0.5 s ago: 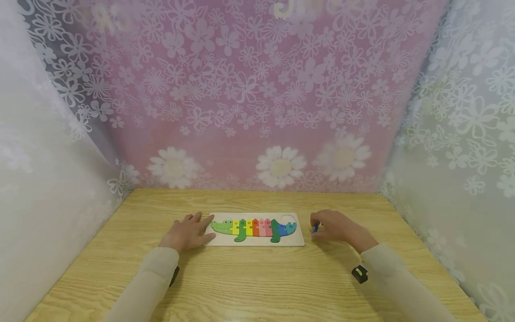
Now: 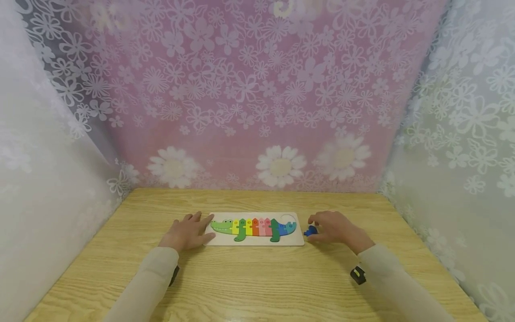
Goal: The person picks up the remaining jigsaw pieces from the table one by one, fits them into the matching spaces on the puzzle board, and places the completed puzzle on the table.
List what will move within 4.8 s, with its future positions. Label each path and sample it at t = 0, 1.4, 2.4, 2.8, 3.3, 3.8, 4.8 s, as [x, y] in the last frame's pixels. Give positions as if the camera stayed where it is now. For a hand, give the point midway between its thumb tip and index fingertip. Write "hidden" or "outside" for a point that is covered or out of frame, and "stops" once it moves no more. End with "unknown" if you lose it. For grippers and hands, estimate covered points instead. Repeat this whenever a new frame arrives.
dark blue crocodile tail puzzle piece: [311, 231] [310, 229] [300, 217] [292, 214] [290, 218] [288, 218] hidden
right hand: [314, 233] [312, 230] [303, 218] [295, 217] stops

